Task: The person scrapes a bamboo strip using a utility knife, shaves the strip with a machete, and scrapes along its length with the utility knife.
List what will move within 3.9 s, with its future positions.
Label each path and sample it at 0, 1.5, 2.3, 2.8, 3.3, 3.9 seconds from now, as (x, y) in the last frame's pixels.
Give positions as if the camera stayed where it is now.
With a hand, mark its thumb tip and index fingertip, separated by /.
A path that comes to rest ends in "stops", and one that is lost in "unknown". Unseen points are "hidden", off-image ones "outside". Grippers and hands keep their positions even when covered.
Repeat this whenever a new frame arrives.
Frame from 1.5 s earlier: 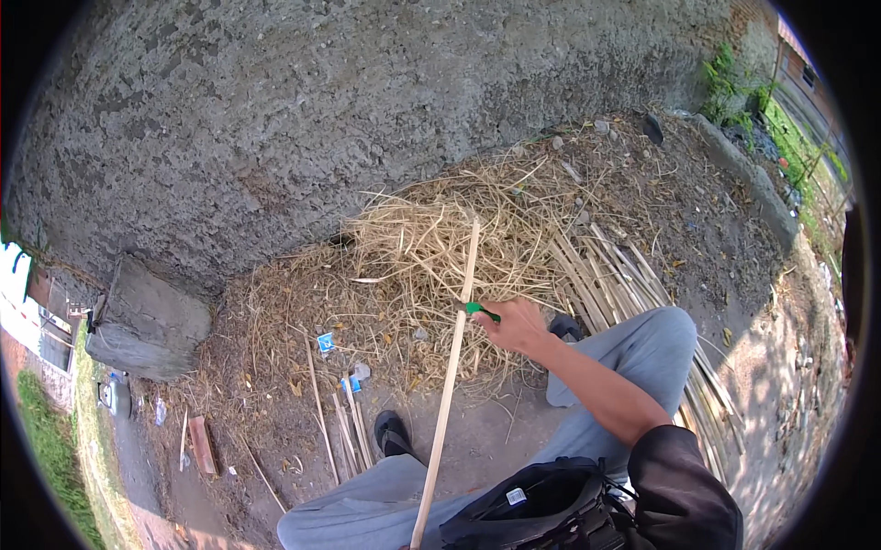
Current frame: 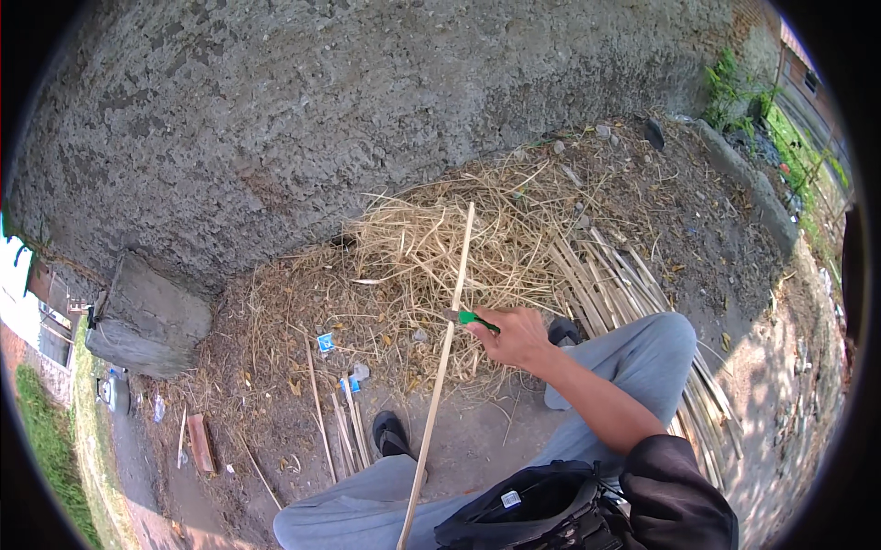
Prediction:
long bamboo strip: (438, 388) (440, 401) (454, 408) (455, 396) (450, 390) (454, 383)
green utility knife: (472, 319) (469, 334) (493, 302) (500, 310) stops
right hand: (473, 326)/(478, 315) (472, 340)/(477, 328) (494, 307)/(500, 302) (487, 308)/(478, 307) (488, 312)/(481, 307) (484, 318)/(483, 322)

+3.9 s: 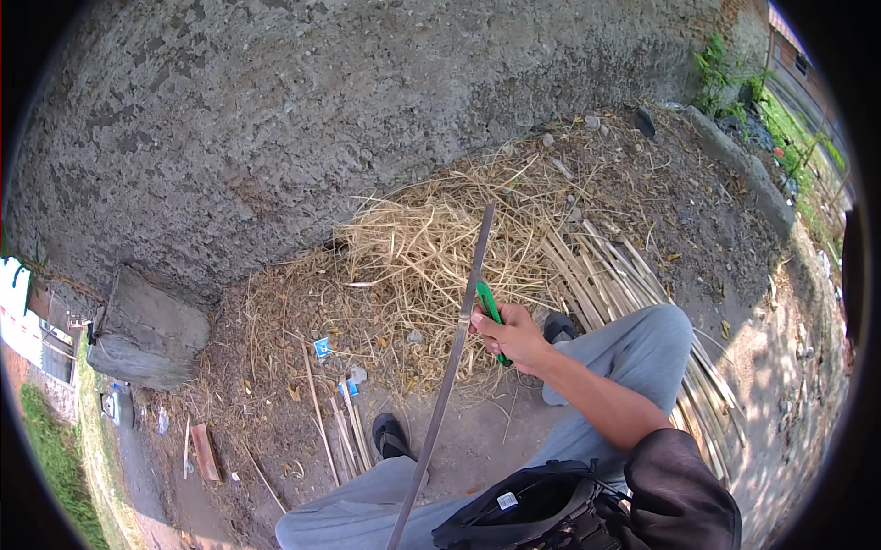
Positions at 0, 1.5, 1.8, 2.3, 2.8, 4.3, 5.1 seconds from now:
long bamboo strip: (447, 385) (456, 379) (417, 371) (444, 381) (443, 380) (439, 383) (441, 386)
green utility knife: (491, 312) (510, 305) (532, 287) (485, 330) (481, 331) (468, 327) (466, 331)
left hand: outside outside outside outside (444, 420)/(427, 401) (440, 422)/(447, 433) (442, 443)/(445, 450)
right hand: (474, 319)/(473, 323) (492, 301)/(493, 311) (522, 275)/(521, 285) (456, 329)/(447, 330) (454, 329)/(445, 331) (466, 332)/(480, 329) (464, 339)/(474, 332)

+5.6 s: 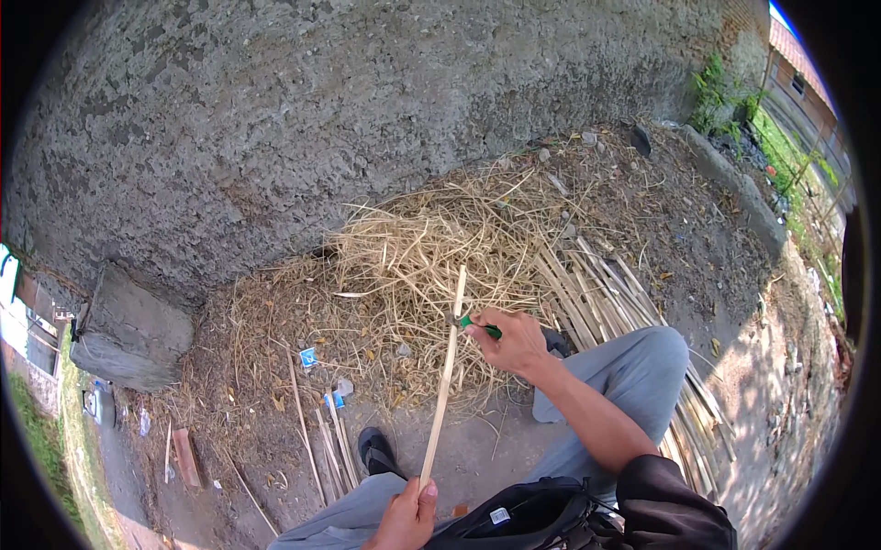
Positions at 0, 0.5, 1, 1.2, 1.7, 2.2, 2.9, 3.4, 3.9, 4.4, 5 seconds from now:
long bamboo strip: (439, 412) (375, 415) (416, 405) (418, 409) (422, 418) (428, 425) (413, 434) (429, 410) (432, 403) (428, 412) (434, 430)
green utility knife: (475, 326) (497, 306) (448, 369) (452, 375) (448, 385) (465, 351) (482, 349) (480, 334) (460, 378) (459, 382) (516, 298)
left hand: (431, 489)/(430, 488) (355, 502)/(370, 506) (404, 458)/(419, 467) (405, 458)/(422, 468) (412, 468)/(424, 481) (409, 489)/(421, 501) (386, 519)/(400, 530) (406, 485)/(419, 491) (413, 465)/(423, 473) (416, 478)/(420, 483) (407, 518)/(411, 520)
right hand: (472, 328)/(480, 325) (489, 307)/(496, 313) (445, 376)/(456, 370) (451, 386)/(462, 378) (445, 390)/(456, 383) (464, 356)/(471, 350) (482, 356)/(491, 347) (476, 335)/(481, 338) (457, 386)/(467, 379) (458, 390)/(467, 384) (512, 298)/(519, 303)

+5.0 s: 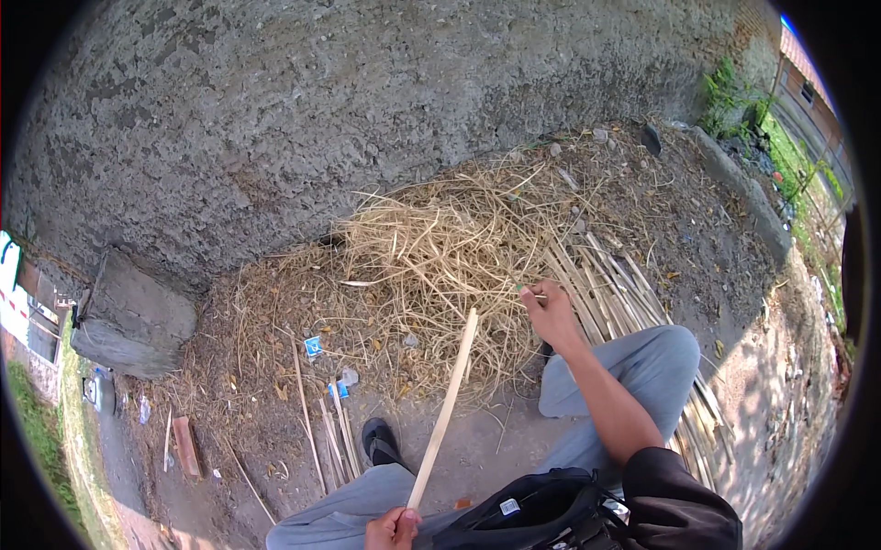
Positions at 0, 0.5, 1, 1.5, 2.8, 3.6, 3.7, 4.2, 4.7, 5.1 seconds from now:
long bamboo strip: (442, 423) (442, 419) (420, 418) (421, 414) (427, 420) (429, 406) (432, 405) (430, 418) (433, 418) (426, 405)
green utility knife: (527, 293) (485, 341) (491, 336) (454, 394) (457, 391) (459, 388) (466, 373) (516, 301) (484, 343) (452, 402)
left hand: (412, 513)/(416, 515) (414, 495)/(416, 498) (397, 484)/(408, 493) (403, 477)/(418, 485) (407, 483)/(416, 504) (418, 489)/(424, 500) (415, 490)/(424, 500) (402, 511)/(415, 528) (405, 503)/(416, 520) (407, 482)/(421, 496)
right hand: (523, 293)/(530, 298) (483, 352)/(497, 340) (490, 348)/(503, 330) (459, 404)/(462, 392) (460, 402)/(468, 389) (463, 397)/(468, 384) (467, 386)/(472, 372) (510, 311)/(516, 308) (480, 359)/(489, 346) (456, 414)/(462, 402)

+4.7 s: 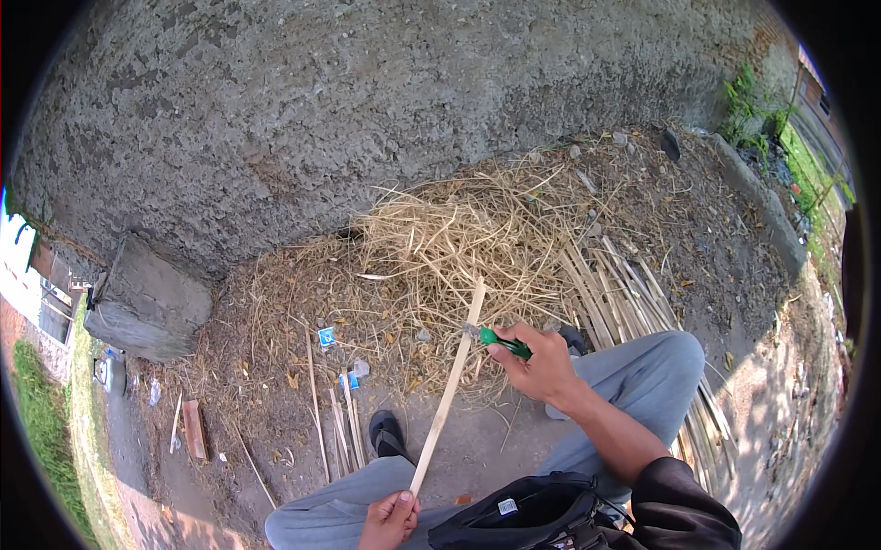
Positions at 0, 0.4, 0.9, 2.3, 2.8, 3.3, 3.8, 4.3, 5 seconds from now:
long bamboo strip: (442, 411) (436, 398) (454, 417) (345, 433) (239, 260) (523, 182) (481, 252) (472, 258) (452, 270)
green utility knife: (497, 340) (462, 396) (516, 309) (510, 341) (486, 365) (488, 364) (507, 339) (480, 373) (452, 409)
left hand: (407, 493)/(417, 510) (411, 472)/(424, 487) (420, 494)/(428, 517) (340, 447)/(333, 443) (408, 388)/(377, 372) (450, 405)/(458, 410) (434, 436)/(451, 452) (427, 452)/(443, 467) (420, 473)/(425, 476)
right hand: (492, 355)/(502, 343) (465, 408)/(471, 396) (512, 318)/(519, 313) (490, 353)/(503, 338) (470, 372)/(466, 359) (466, 369)/(469, 360) (500, 349)/(505, 324) (477, 382)/(475, 361) (456, 417)/(451, 400)

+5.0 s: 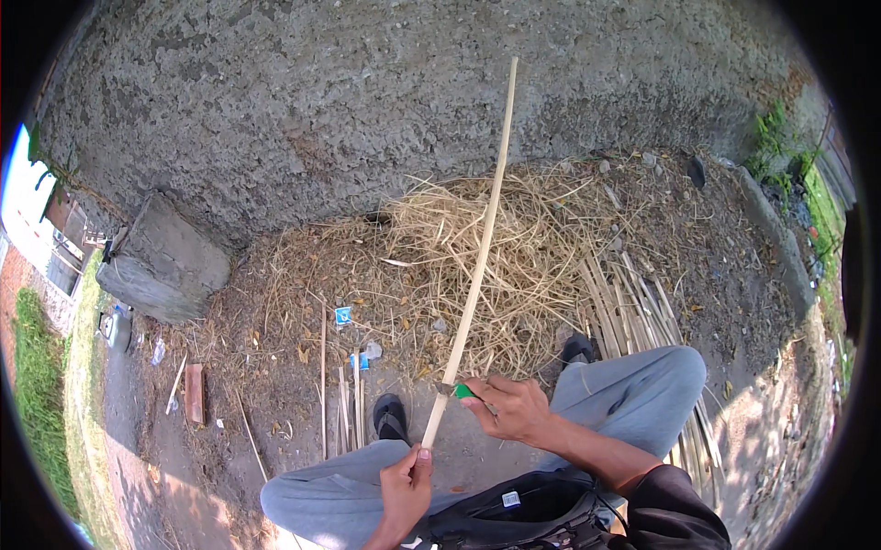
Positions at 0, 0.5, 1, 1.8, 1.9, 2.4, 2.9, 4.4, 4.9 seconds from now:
long bamboo strip: (482, 261) (515, 299) (489, 276) (491, 273) (489, 273) (488, 263) (489, 271) (510, 315) (485, 305)
green utility knife: (467, 393) (533, 309) (458, 405) (457, 402) (458, 399) (462, 394) (468, 373) (539, 293) (493, 351)
left hand: (427, 454)/(431, 457) (424, 480)/(427, 478) (407, 464)/(406, 463) (414, 457)/(408, 455) (416, 455)/(409, 453) (417, 455)/(411, 452) (414, 463)/(409, 454) (396, 521)/(396, 515) (392, 520)/(394, 524)
right hand: (470, 401)/(467, 384) (525, 315)/(530, 305) (461, 414)/(463, 396) (461, 410)/(465, 395) (462, 408)/(465, 392) (468, 399)/(472, 379) (475, 376)/(480, 359) (537, 302)/(541, 295) (488, 369)/(491, 352)

